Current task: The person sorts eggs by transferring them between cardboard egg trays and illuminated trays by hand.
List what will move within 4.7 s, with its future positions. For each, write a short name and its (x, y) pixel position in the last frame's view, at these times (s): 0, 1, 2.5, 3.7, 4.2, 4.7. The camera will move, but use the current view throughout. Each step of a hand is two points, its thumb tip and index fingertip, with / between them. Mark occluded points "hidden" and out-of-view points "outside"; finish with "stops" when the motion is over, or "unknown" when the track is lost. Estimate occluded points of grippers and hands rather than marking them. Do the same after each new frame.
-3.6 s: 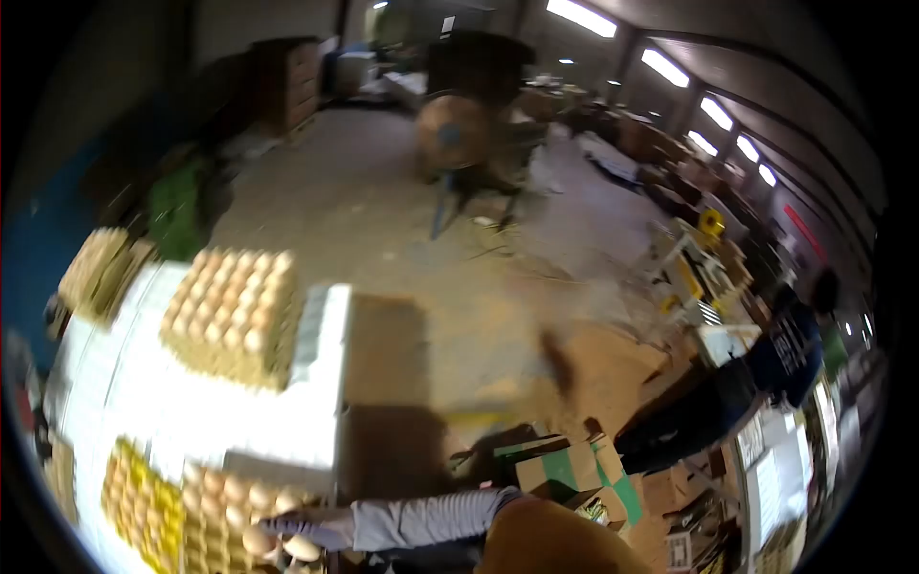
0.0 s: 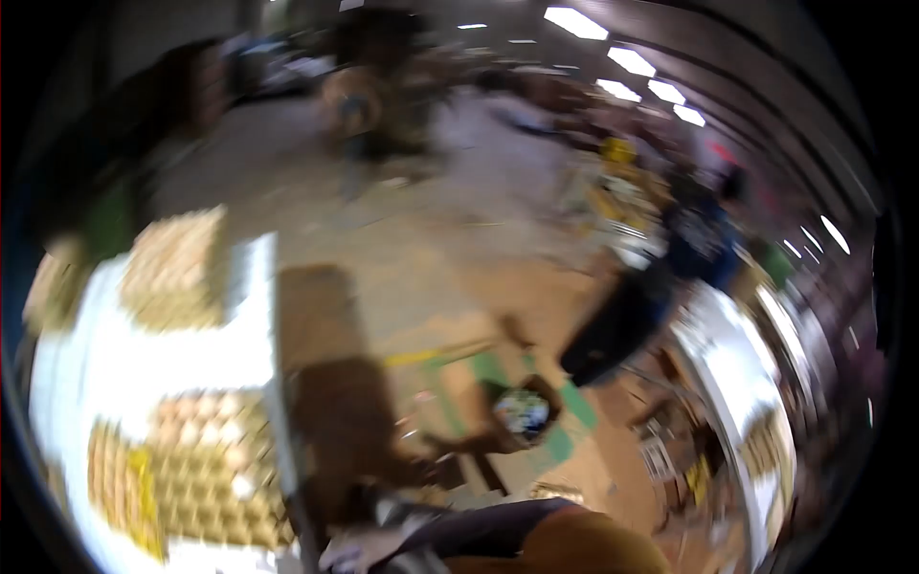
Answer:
handful of eggs: hidden hidden (207, 480) outside outside outside
handful of eggs: hidden hidden hidden (183, 462) (203, 436) (203, 401)
left hand: outside/(213, 567) (146, 431)/(134, 423) outside outside (242, 487)/(216, 476) (232, 449)/(221, 455)
right hand: (344, 566)/(323, 560) (133, 390)/(130, 395) (172, 493)/(190, 507) outside (217, 441)/(195, 444) (216, 403)/(195, 403)

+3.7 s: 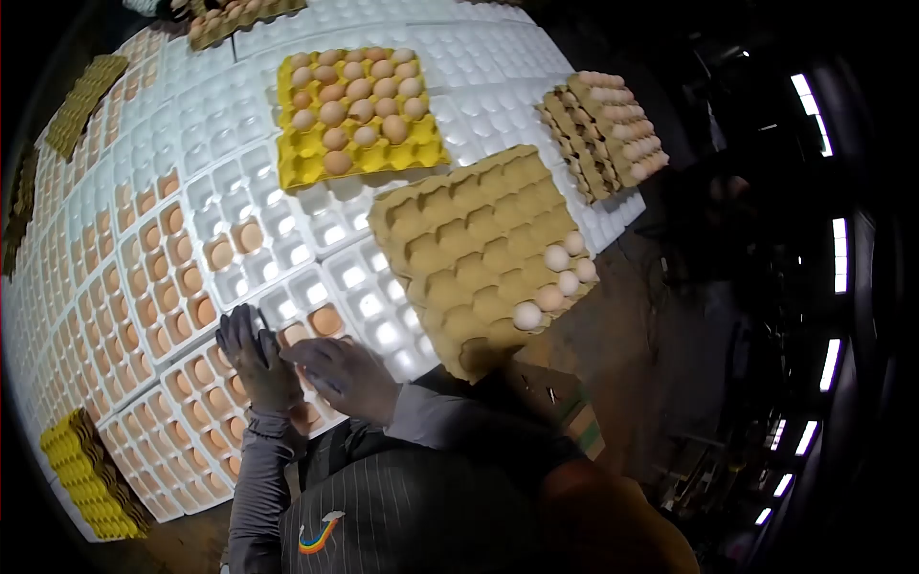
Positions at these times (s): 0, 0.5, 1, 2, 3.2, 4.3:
handful of eggs: (304, 352) (353, 338) (353, 338) (353, 338) hidden hidden
handful of eggs: (543, 303) (543, 303) (552, 292) (552, 289) (229, 347) (230, 278)
handful of eggs: (572, 257) (582, 263) (593, 244) (624, 256) (268, 326) hidden
left hand: (268, 335)/(249, 310) (546, 323)/(548, 290) (574, 297)/(561, 285) (579, 269)/(573, 277) (237, 357)/(221, 327) (208, 300)/(195, 269)
right hand: (315, 380)/(292, 355) (563, 270)/(554, 246) (585, 252)/(571, 223) (635, 227)/(590, 239) (276, 330)/(261, 319) (236, 296)/(218, 294)

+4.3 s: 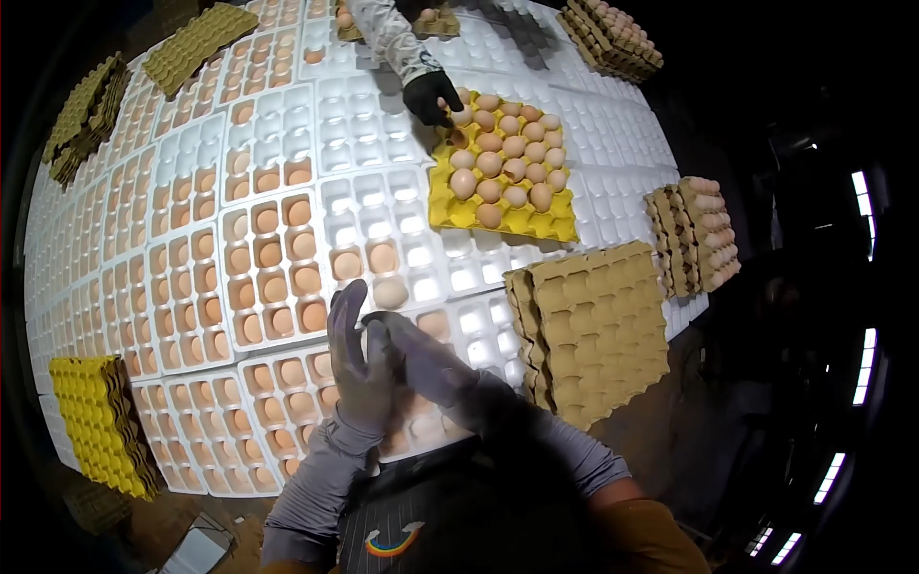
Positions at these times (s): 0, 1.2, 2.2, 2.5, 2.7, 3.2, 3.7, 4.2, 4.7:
brown cardboard egg tray: (596, 330) (596, 330) (224, 389) (68, 435) (94, 424) stops
pale egg: hidden hidden hidden hidden hidden hidden hidden (588, 194) (562, 202)
left hand: (370, 327)/(356, 288) (397, 311)/(404, 278) (315, 514)/(256, 498) (117, 502)/(107, 496) (119, 479)/(115, 475) (253, 383)/(241, 359) (558, 291)/(563, 258) (556, 239)/(536, 206) (578, 281)/(579, 251)
right hand: (402, 331)/(370, 318) (628, 323)/(635, 294) (393, 470)/(380, 399) (293, 521)/(257, 470) (326, 494)/(309, 450) (381, 507)/(364, 479) (599, 357)/(597, 342) (583, 199)/(576, 183) (594, 276)/(589, 243)

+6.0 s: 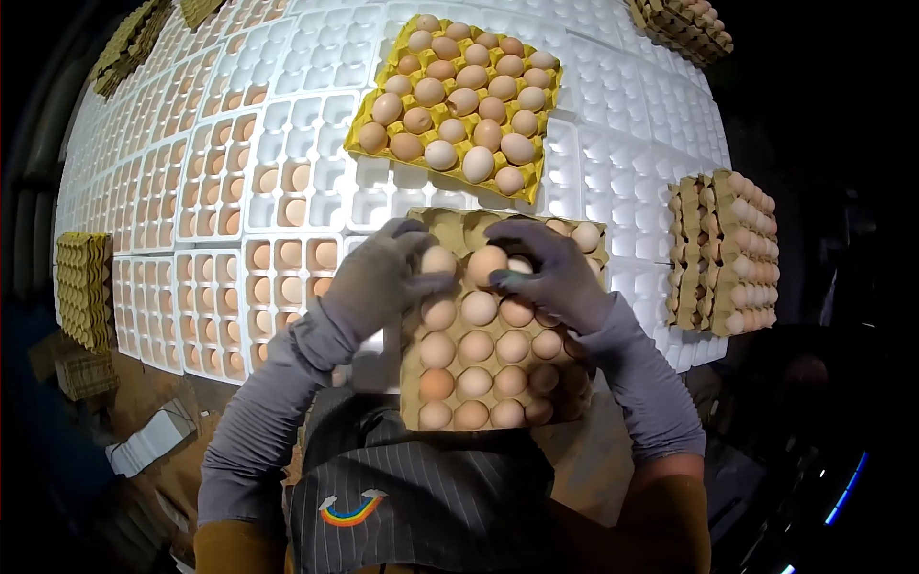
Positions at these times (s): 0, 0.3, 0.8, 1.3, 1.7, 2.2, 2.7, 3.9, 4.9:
handful of eggs: (434, 267) (425, 295) (354, 322) (254, 267) (227, 174) (236, 162) (248, 148) hidden hidden
handful of eggs: (500, 267) (502, 291) (496, 328) (378, 284) (314, 184) (311, 175) (307, 162) hidden hidden
handful of eggs: hidden hidden hidden hidden hidden hidden hidden (531, 263) (250, 144)
handful of eggs: hidden hidden hidden hidden hidden hidden (577, 243) (602, 261) (336, 125)
left hand: (430, 276)/(429, 232) (424, 310)/(433, 277) (339, 298)/(382, 297) (260, 269)/(267, 258) (249, 173)/(247, 149) (307, 114)/(300, 82) (427, 266)/(440, 240) (537, 280)/(552, 250) (254, 143)/(251, 133)
right hand: (504, 268)/(492, 236) (483, 319)/(490, 292) (481, 354)/(480, 333) (371, 314)/(377, 270) (314, 194)/(309, 169) (304, 140)/(293, 103) (574, 269)/(582, 241) (604, 284)/(604, 254) (329, 147)/(342, 119)

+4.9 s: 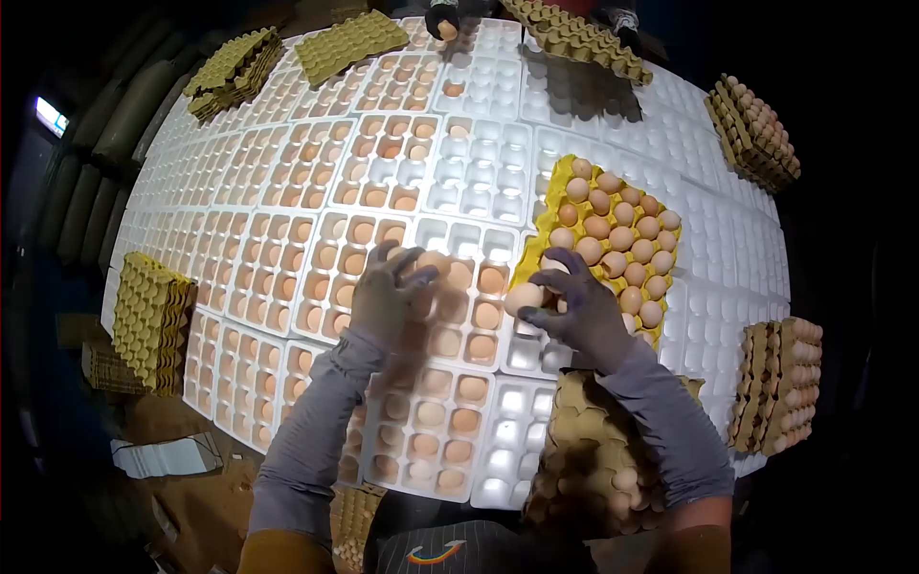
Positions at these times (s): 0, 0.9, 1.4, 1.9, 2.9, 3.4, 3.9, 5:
yellow tray of eggs: (609, 244) (609, 244) (615, 260) (720, 246) (716, 261) stops
handful of eggs: hidden hidden hidden hidden (632, 451) (656, 441) (574, 489) (528, 522)
handful of eggs: hidden hidden hidden hidden (681, 449) (707, 471) (663, 485) (637, 505)
left hand: (432, 276)/(420, 257) (512, 196)/(506, 172) (581, 221)/(543, 212) (694, 210)/(664, 194) (639, 449)/(650, 431) (653, 438)/(655, 424) (575, 494)/(585, 467) (511, 515)/(541, 498)
right hand: (529, 314)/(539, 285) (594, 250)/(604, 221) (669, 268)/(651, 259) (769, 267)/(754, 259) (678, 464)/(682, 443) (695, 480)/(689, 466) (660, 491)/(663, 476) (633, 523)/(626, 504)

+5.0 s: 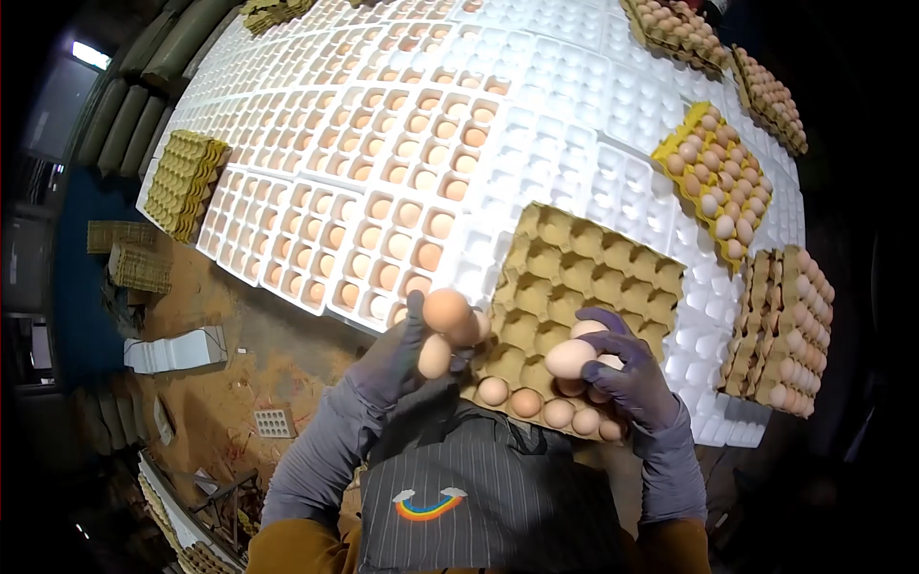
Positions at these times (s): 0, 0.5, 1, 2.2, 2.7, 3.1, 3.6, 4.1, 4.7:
handful of eggs: (447, 327) (397, 82) (413, 55) hidden hidden hidden hidden hidden hidden
handful of eggs: (582, 354) (490, 228) (487, 161) hidden hidden hidden hidden hidden hidden
handful of eggs: hidden hidden hidden hidden (521, 394) (539, 397) (572, 383) (596, 391) (544, 368)
handful of eggs: hidden hidden hidden hidden (630, 399) (630, 399) (631, 402) (627, 401) (597, 418)
left hand: (421, 292)/(471, 314) (405, 81)/(394, 74) (430, 52)/(426, 49) (463, 50)/(467, 38) (479, 305)/(496, 288) (560, 385)/(580, 369) (580, 390)/(596, 367) (610, 402)/(604, 379) (553, 393)/(567, 377)
right hand: (574, 376)/(569, 353) (489, 244)/(492, 228) (479, 167)/(499, 150) (586, 129)/(586, 115) (680, 372)/(688, 356) (676, 410)/(683, 396) (646, 420)/(649, 399) (628, 414)/(634, 392) (598, 438)/(607, 410)

